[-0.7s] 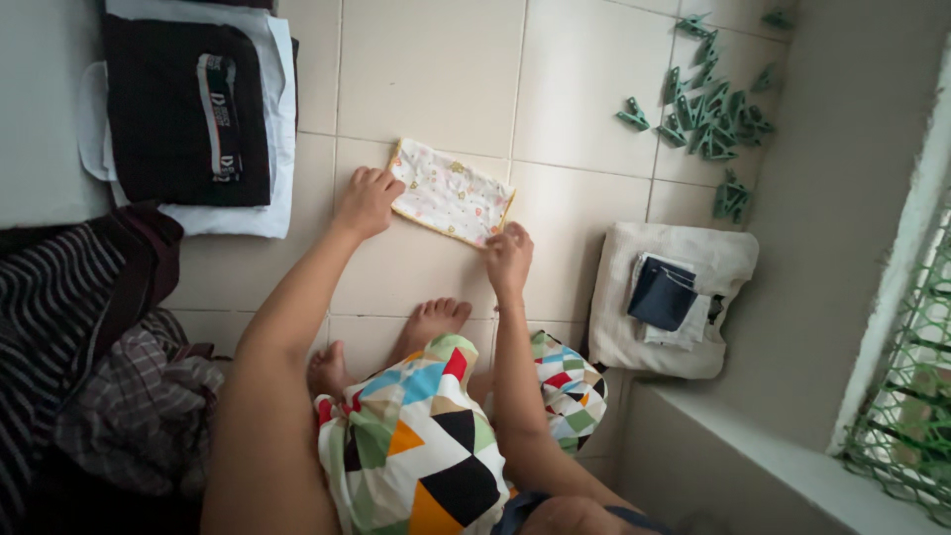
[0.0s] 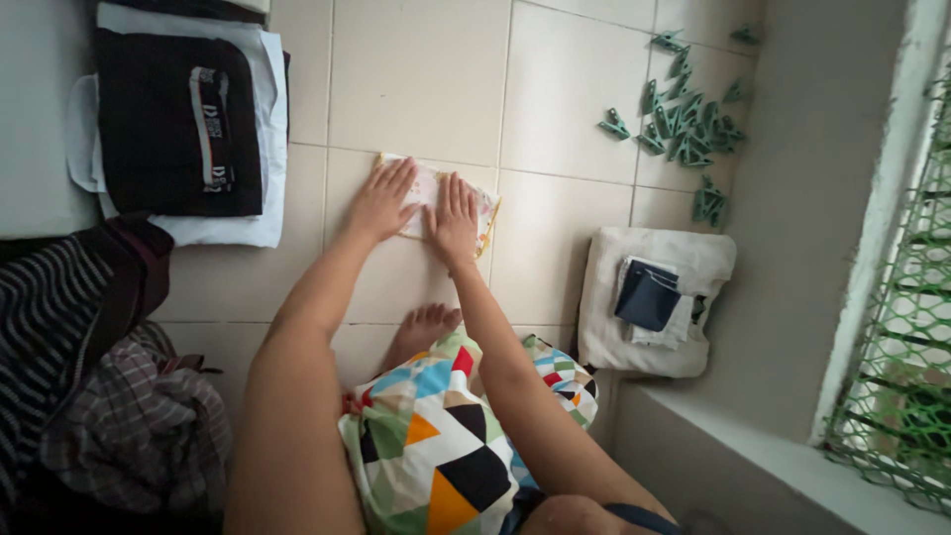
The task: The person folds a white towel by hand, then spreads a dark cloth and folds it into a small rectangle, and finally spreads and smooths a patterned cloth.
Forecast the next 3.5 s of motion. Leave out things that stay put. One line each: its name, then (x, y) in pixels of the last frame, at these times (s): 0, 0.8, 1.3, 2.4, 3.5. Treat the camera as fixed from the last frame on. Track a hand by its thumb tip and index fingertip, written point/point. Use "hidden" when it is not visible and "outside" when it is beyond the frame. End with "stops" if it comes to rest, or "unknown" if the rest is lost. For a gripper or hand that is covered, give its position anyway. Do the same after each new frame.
small white patterned cloth with yellow trim: (435, 202) (446, 203) (443, 200) (438, 182) (443, 189)
right hand: (427, 206)/(449, 177) (453, 202)/(478, 178) (452, 196)/(478, 169) (446, 195)/(471, 168) (458, 203)/(472, 174)

